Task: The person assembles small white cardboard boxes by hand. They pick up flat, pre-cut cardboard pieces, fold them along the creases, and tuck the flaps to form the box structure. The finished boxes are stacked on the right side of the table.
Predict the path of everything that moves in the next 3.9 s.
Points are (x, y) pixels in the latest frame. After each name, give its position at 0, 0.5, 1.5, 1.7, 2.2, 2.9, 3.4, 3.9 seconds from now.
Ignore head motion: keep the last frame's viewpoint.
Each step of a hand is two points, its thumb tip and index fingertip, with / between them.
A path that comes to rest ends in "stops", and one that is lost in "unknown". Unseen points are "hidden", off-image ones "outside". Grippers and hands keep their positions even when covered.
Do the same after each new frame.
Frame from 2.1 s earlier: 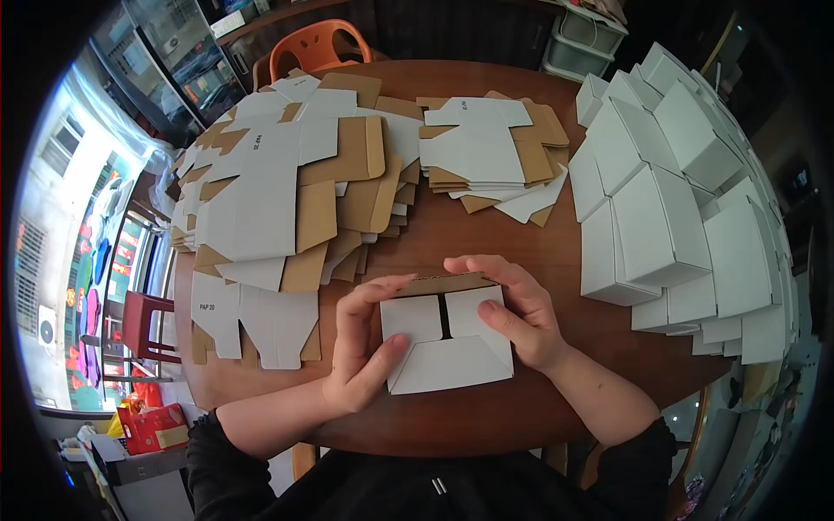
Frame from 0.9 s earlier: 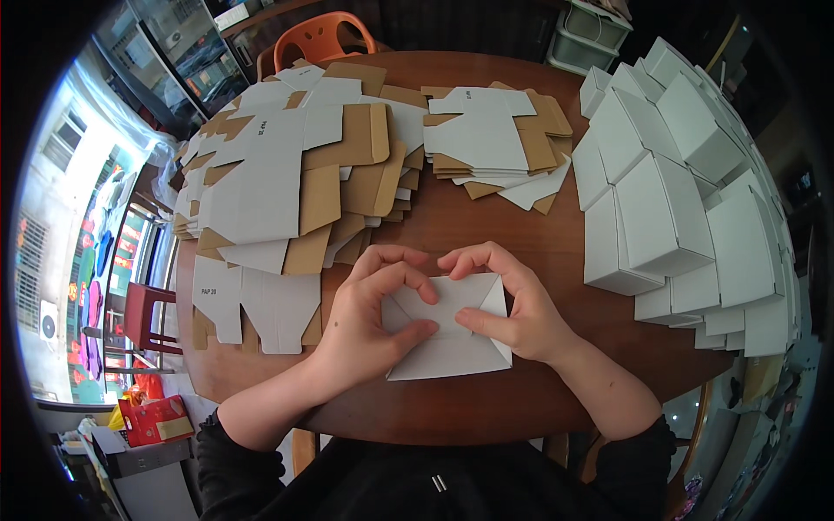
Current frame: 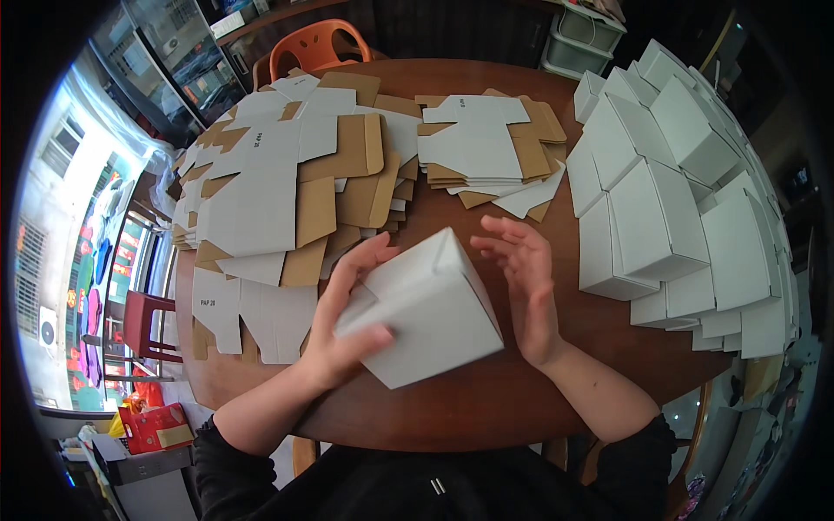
small white cardboard box: (424, 309) (420, 280) (409, 295) (396, 283) (387, 295) (388, 301) (398, 304) (411, 338)
left hand: (392, 335)/(381, 239) (354, 298)/(406, 269) (400, 375)/(360, 210) (383, 348)/(342, 198) (337, 303)/(391, 273) (346, 306)/(383, 254) (382, 346)/(361, 226) (326, 335)/(393, 245)
right hand: (548, 288)/(504, 220) (436, 347)/(507, 235) (444, 380)/(464, 232) (460, 358)/(481, 225) (456, 323)/(487, 252) (509, 283)/(508, 248) (460, 352)/(471, 296) (462, 446)/(445, 423)

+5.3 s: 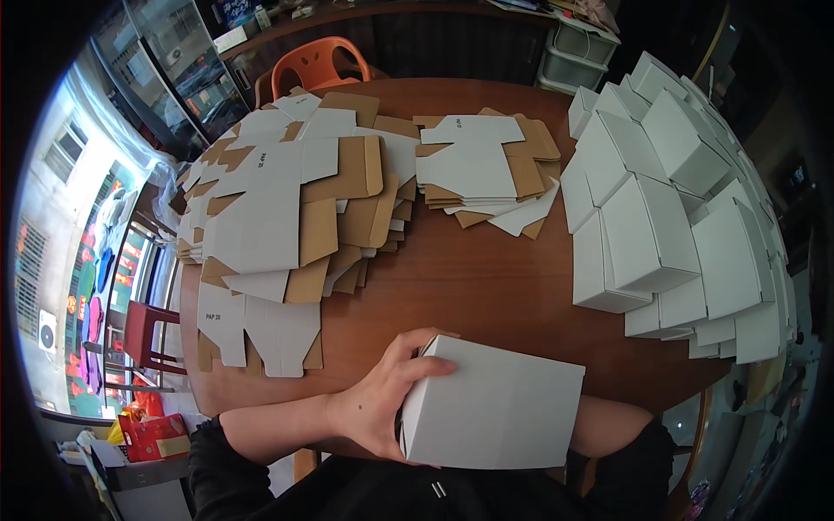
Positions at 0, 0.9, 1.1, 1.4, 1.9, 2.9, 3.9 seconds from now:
small white cardboard box: (476, 404) (474, 397) (474, 395) (478, 390) (458, 361) (428, 320) (438, 332)
left hand: (440, 458)/(453, 364) (432, 458)/(443, 356) (429, 456)/(444, 348) (437, 454)/(448, 345) (407, 427)/(407, 290) (355, 316)/(374, 270) (392, 341)/(372, 282)
right hand: (461, 408)/(447, 383) (459, 414)/(447, 388) (459, 415)/(448, 387) (462, 417)/(452, 391) (467, 393)/(466, 362) (508, 324)/(484, 297) (472, 332)/(459, 280)

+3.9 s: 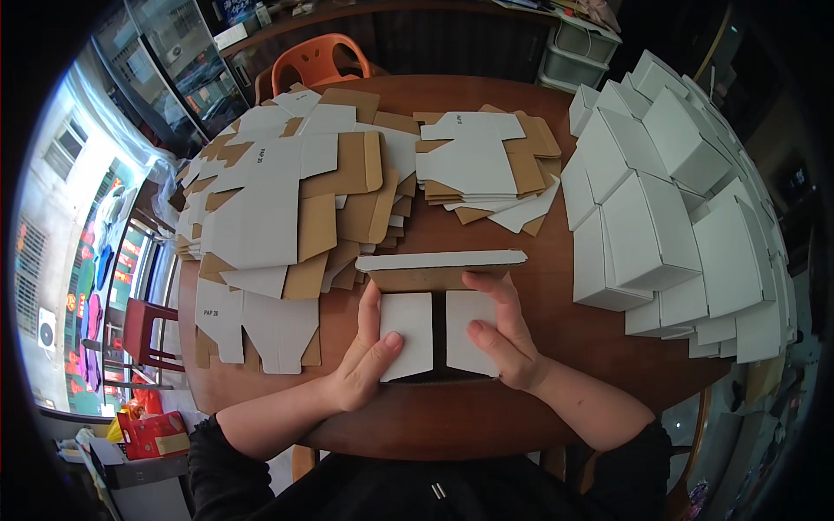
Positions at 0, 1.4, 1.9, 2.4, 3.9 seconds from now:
left hand: (392, 337)/(373, 277) (390, 330)/(408, 296) (400, 350)/(408, 311) (402, 348)/(409, 323) (412, 387)/(407, 311)
right hand: (474, 329)/(460, 275) (476, 326)/(463, 305) (492, 328)/(450, 329) (461, 367)/(449, 330) (443, 382)/(430, 335)

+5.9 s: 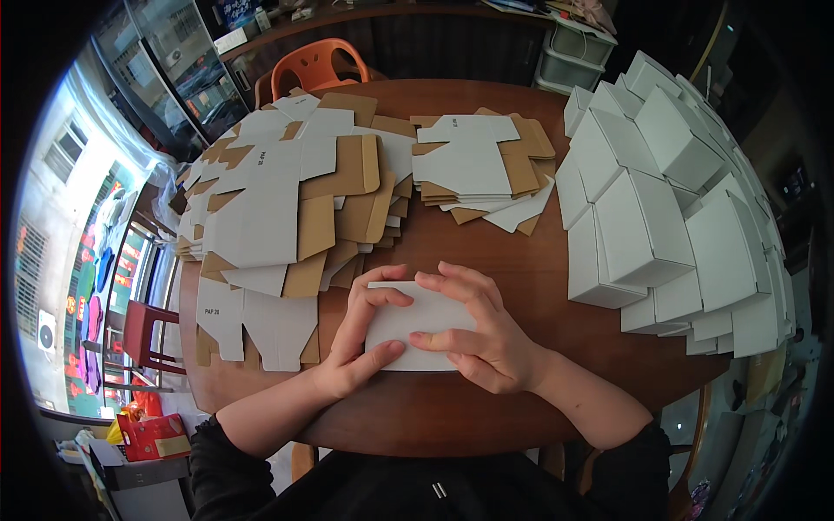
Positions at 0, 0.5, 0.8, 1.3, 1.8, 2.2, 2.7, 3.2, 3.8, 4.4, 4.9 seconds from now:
small white cardboard box: (422, 326) (415, 318) (416, 327) (599, 349) (611, 314) (610, 296) stops
white and brown cardboard box blank: (274, 197) (274, 197) (274, 197) (274, 197) (274, 197) (274, 197) (274, 197) (274, 197) (276, 204) (408, 188) (452, 269)
left hand: (398, 350)/(407, 302) (385, 337)/(396, 275) (362, 314)/(389, 250) (376, 311)/(389, 255) (389, 307)/(401, 264) (393, 306)/(402, 267) (391, 305)/(403, 267) (391, 292)/(394, 256) (392, 286)/(394, 257) (340, 255)/(388, 239) (385, 281)/(408, 266)
right hand: (455, 350)/(416, 343) (440, 348)/(411, 329) (440, 375)/(407, 321) (574, 380)/(620, 340) (589, 340)/(618, 312) (594, 322)/(623, 289) (598, 306)/(622, 271) (372, 222)/(391, 170) (290, 270)/(286, 210) (432, 232)/(420, 207) (564, 225)/(536, 204)

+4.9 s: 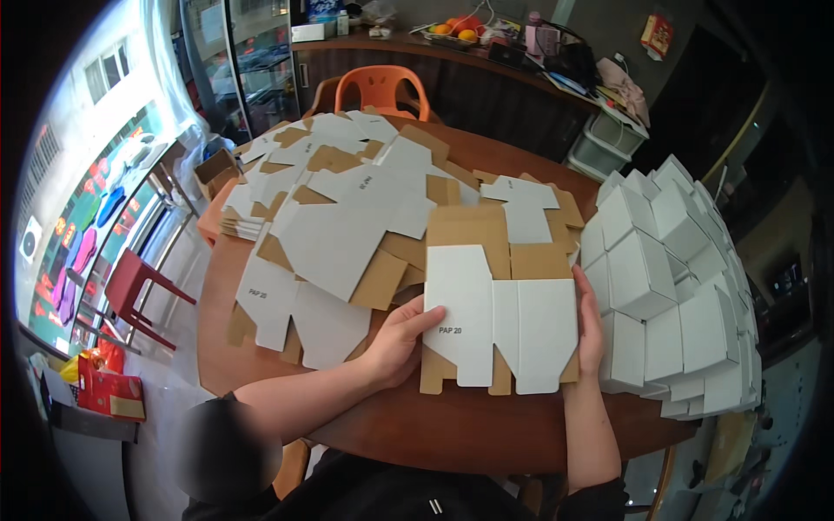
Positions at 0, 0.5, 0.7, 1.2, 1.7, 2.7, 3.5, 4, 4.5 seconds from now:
white and brown cardboard box blank: (500, 310) (498, 340) (463, 397) (463, 399) (498, 322) (492, 319) (506, 347) (508, 356) (501, 361)
left hand: (441, 308)/(458, 299) (455, 338)/(470, 330) (439, 357)/(457, 351) (439, 357)/(462, 349) (436, 308)/(453, 293) (440, 324)/(433, 281) (443, 355)/(438, 291) (445, 376)/(442, 302) (452, 374)/(429, 298)
right hand: (590, 292)/(569, 272) (568, 308)/(538, 308) (584, 299)/(542, 308) (547, 322)/(519, 323) (594, 306)/(545, 301) (577, 313)/(538, 303) (581, 326)/(545, 300) (572, 338)/(536, 303) (555, 361)/(533, 311)

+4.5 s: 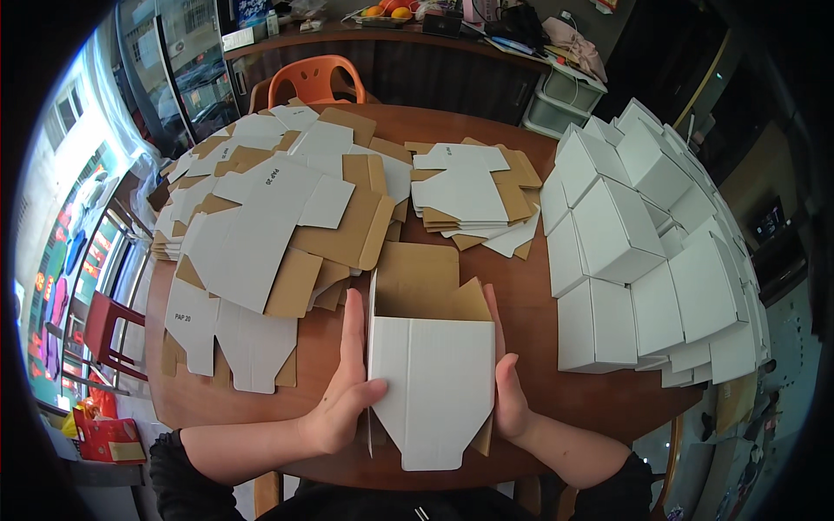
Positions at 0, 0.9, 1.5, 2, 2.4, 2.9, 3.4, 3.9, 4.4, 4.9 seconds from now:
white and brown cardboard box blank: (431, 365) (426, 371) (431, 372) (435, 349) (413, 344) (429, 355) (447, 347) (435, 334) stops
left hand: (384, 383)/(352, 294) (380, 372)/(365, 311) (393, 381)/(354, 295) (354, 358)/(356, 281) (346, 326)/(383, 306) (372, 361)/(385, 329) (406, 371)/(353, 289) (385, 355)/(396, 326) (390, 348)/(400, 321) (374, 347)/(392, 309)
right hand: (513, 352)/(485, 291) (488, 353)/(479, 298) outside unknown

